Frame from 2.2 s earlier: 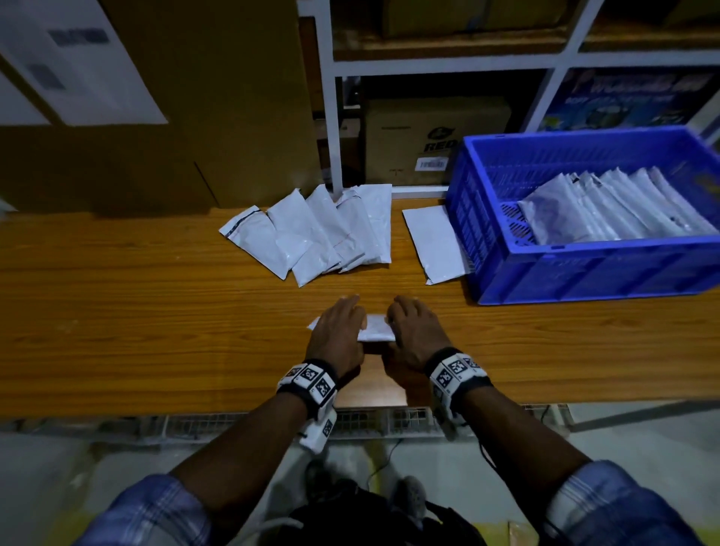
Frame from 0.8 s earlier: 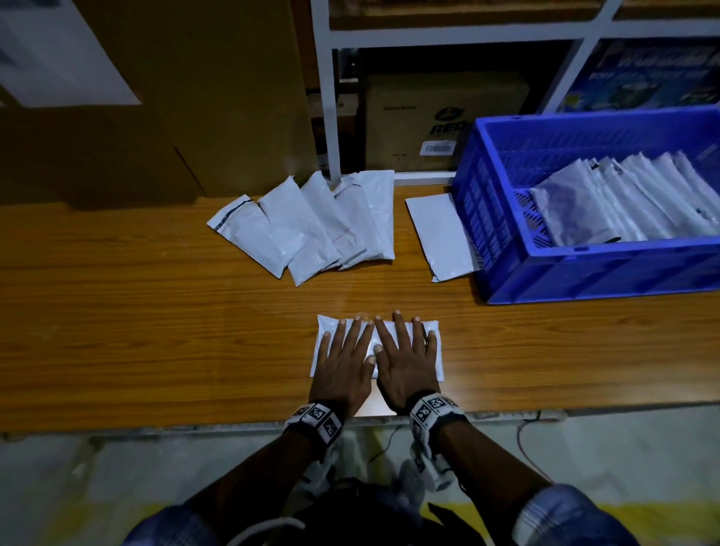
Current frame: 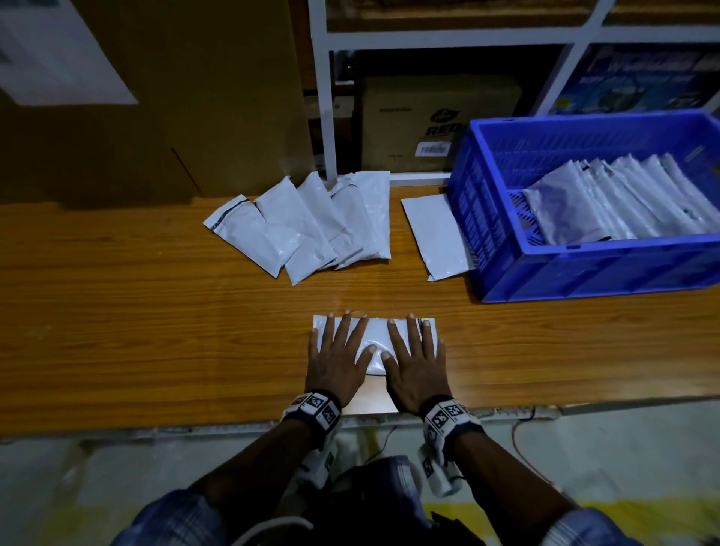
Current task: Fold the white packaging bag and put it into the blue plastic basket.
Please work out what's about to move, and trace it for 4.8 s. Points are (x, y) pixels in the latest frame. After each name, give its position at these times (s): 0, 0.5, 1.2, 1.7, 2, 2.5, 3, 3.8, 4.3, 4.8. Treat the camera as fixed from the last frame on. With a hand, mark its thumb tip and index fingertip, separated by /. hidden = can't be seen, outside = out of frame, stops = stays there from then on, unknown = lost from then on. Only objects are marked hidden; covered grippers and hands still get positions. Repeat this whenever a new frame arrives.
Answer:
white packaging bag: (374, 344) (372, 346) (374, 345) (374, 345) (373, 344) (373, 345) (374, 344) (367, 327) (357, 256) (508, 127)
left hand: (370, 345)/(361, 315) (379, 351)/(375, 322) (369, 353)/(365, 322) (366, 355)/(362, 325) (366, 354)/(361, 323) (372, 356)/(365, 323) (377, 371)/(366, 326) (364, 348)/(362, 300) (335, 278)/(348, 230) (477, 136)/(515, 99)
right hand: (388, 351)/(393, 321) (390, 353)/(394, 323) (378, 352)/(380, 320) (386, 349)/(384, 318) (381, 353)/(381, 323) (386, 352)/(384, 320) (386, 353)/(384, 322) (384, 353)/(372, 301) (390, 272)/(362, 230) (534, 175)/(533, 106)

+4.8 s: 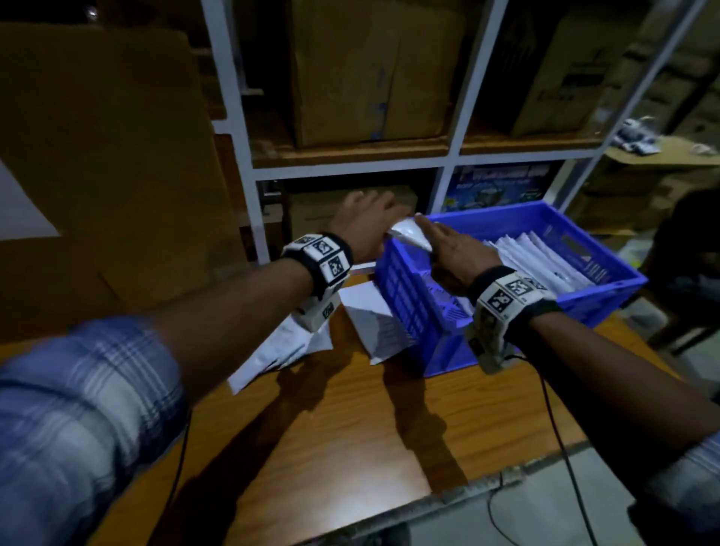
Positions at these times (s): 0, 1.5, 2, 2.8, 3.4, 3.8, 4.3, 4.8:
white packaging bag: (408, 233) (480, 273) (480, 281) (489, 280) (463, 284) stops
left hand: (388, 240)/(410, 212) (461, 268)/(471, 265) (450, 288)/(443, 281) (470, 262)/(450, 263) (382, 308)/(372, 274) (319, 366)/(316, 329) (350, 333)/(347, 304) (349, 338)/(348, 306)
right hand: (437, 265)/(424, 216) (462, 280)/(454, 278) (473, 276)/(471, 282) (476, 254)/(472, 261) (387, 307)/(388, 271) (326, 379)/(335, 344) (349, 333)/(365, 306) (371, 339)/(373, 302)

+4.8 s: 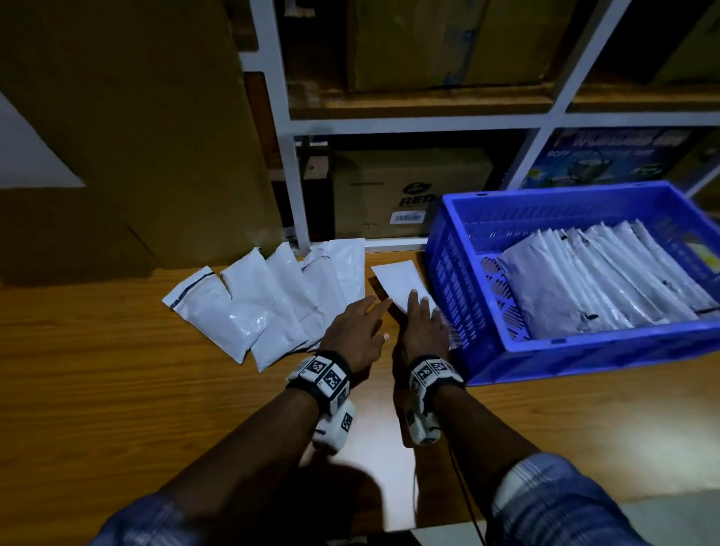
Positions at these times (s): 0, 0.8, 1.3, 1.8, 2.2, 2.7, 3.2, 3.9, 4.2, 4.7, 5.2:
white packaging bag: (413, 302) (345, 429) (359, 443) (360, 440) (358, 444) stops
left hand: (384, 334)/(387, 296) (330, 443)/(341, 398) (342, 471)/(341, 420) (338, 445)/(336, 405) (337, 450)/(336, 409) (345, 449)/(345, 410) (344, 451)/(345, 411) (346, 449)/(348, 411) (347, 451)/(345, 411) (344, 452)/(343, 412) (338, 456)/(335, 413)
right hand: (410, 334)/(417, 293) (367, 464)/(354, 415) (358, 456)/(360, 416) (357, 451)/(359, 412) (358, 456)/(363, 416) (358, 451)/(361, 413) (361, 452)/(366, 414) (363, 447)/(364, 409) (359, 448)/(362, 411) (358, 447)/(359, 408) (353, 448)/(354, 410)

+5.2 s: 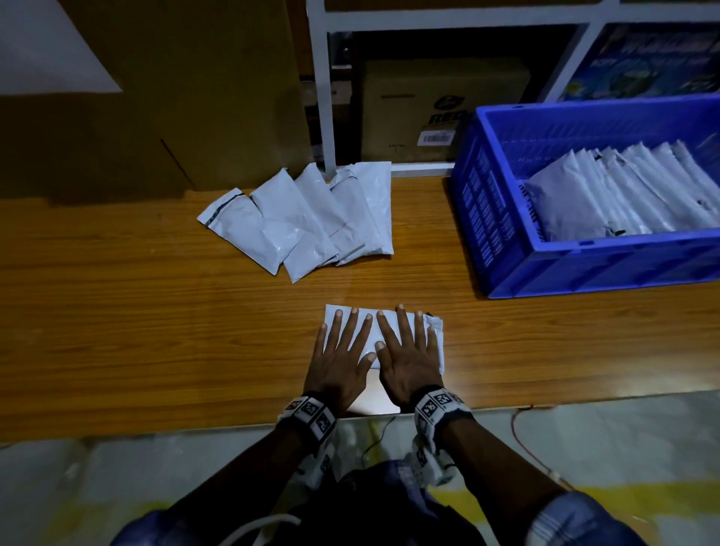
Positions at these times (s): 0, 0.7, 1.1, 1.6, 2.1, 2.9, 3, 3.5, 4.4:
white packaging bag: (382, 339) (381, 330) (384, 323) (381, 344) stops
left hand: (368, 351)/(364, 316) (374, 345)/(353, 299) (351, 343)/(359, 315) (374, 357)/(366, 322) (367, 351)/(363, 321) (377, 357)/(370, 325) stops
right hand: (381, 343)/(383, 313) (399, 333)/(388, 302) (394, 321)/(394, 312) (380, 358)/(382, 323) (383, 345)/(380, 313) (392, 343)/(381, 315) (393, 342)/(386, 313) (387, 351)/(382, 320) (396, 349)/(397, 317)

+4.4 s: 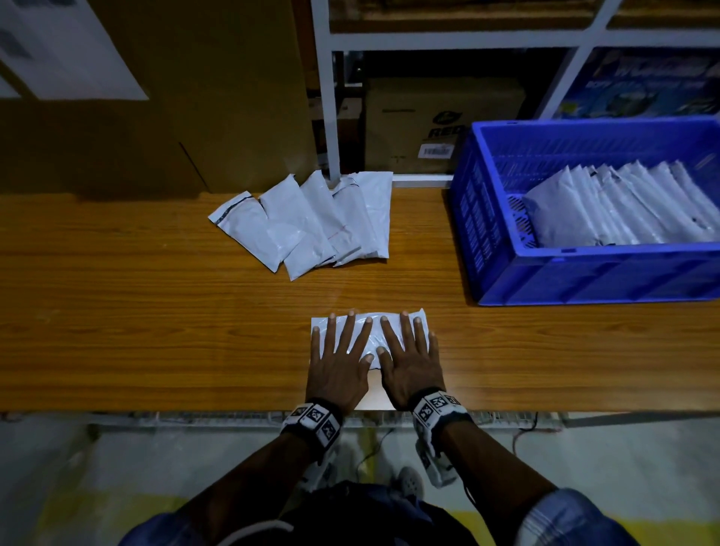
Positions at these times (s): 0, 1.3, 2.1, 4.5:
white packaging bag: (370, 340) (372, 342) (369, 326) (558, 220)
left hand: (367, 357)/(364, 325) (371, 362)/(365, 326) (372, 347)/(363, 303) (539, 193)/(547, 193)
right hand: (384, 348)/(388, 318) (379, 352)/(377, 321) (377, 348)/(372, 309) (539, 213)/(535, 214)

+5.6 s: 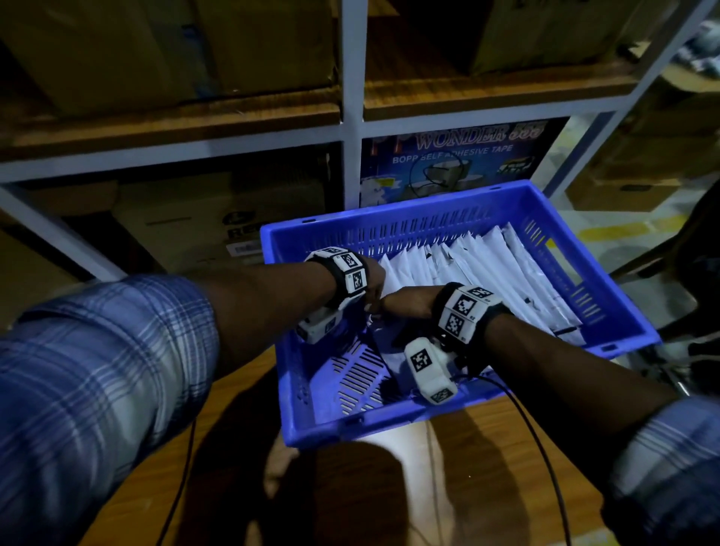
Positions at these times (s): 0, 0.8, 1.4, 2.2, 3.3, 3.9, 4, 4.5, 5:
white packaging bag: (396, 323) (371, 327) stops
white packaging bag: (155, 350) (155, 350) (155, 350) (154, 357) outside outside stops
left hand: (353, 308)/(356, 305) (191, 425)/(200, 356) (70, 460)/(78, 408) (125, 373)/(155, 324) outside outside/(115, 538) outside/(115, 534) outside/(113, 544) outside/(117, 535)
right hand: (372, 312)/(377, 321) (175, 416)/(211, 337) (83, 464)/(119, 407) (147, 372)/(156, 344) outside outside/(130, 544) outside/(131, 540) outside outside/(119, 541)

